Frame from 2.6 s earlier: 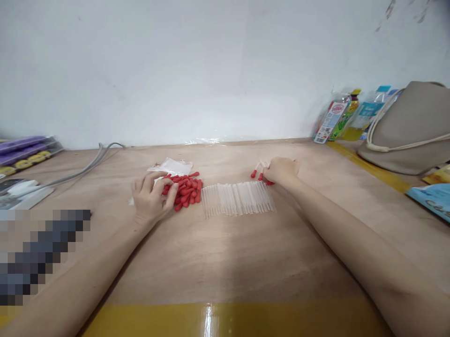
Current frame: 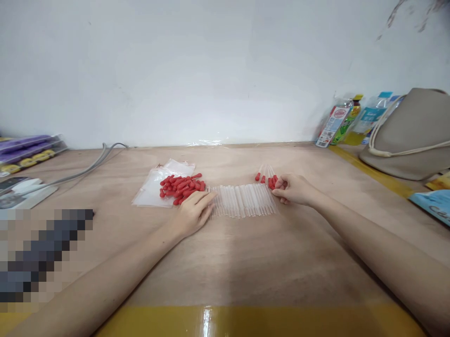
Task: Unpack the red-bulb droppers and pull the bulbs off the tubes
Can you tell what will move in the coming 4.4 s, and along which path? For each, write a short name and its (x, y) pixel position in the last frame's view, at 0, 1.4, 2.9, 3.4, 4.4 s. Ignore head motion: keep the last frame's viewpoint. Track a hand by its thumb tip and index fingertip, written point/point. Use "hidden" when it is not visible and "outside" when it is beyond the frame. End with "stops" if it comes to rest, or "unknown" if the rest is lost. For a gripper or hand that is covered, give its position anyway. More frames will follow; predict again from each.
clear dropper tube: hidden (241, 196) (232, 217) (214, 197) (210, 200)
red rubber bulb: hidden (258, 198) (242, 219) (268, 196) (281, 188)
left hand: (211, 206)/(219, 194) (216, 210)/(222, 193) (224, 219)/(231, 218) (208, 204)/(214, 200) (214, 208)/(213, 199)
right hand: (274, 193)/(277, 191) (255, 197)/(254, 190) (243, 219)/(237, 215) (265, 196)/(261, 192) (279, 182)/(280, 188)

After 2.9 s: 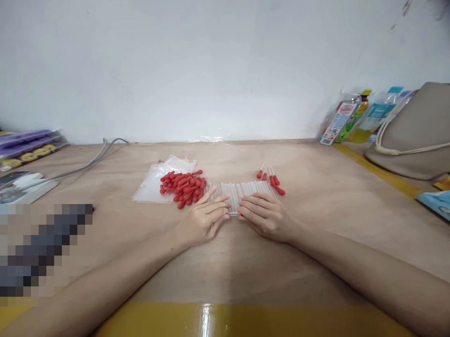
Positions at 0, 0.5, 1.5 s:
clear dropper tube: (233, 214) (214, 194) (211, 196)
red rubber bulb: (243, 216) (269, 193) (283, 186)
left hand: (224, 216)/(231, 215) (208, 201)/(215, 197) (214, 205)/(214, 196)
right hand: (243, 217)/(238, 213) (267, 194)/(262, 190) (282, 180)/(282, 186)

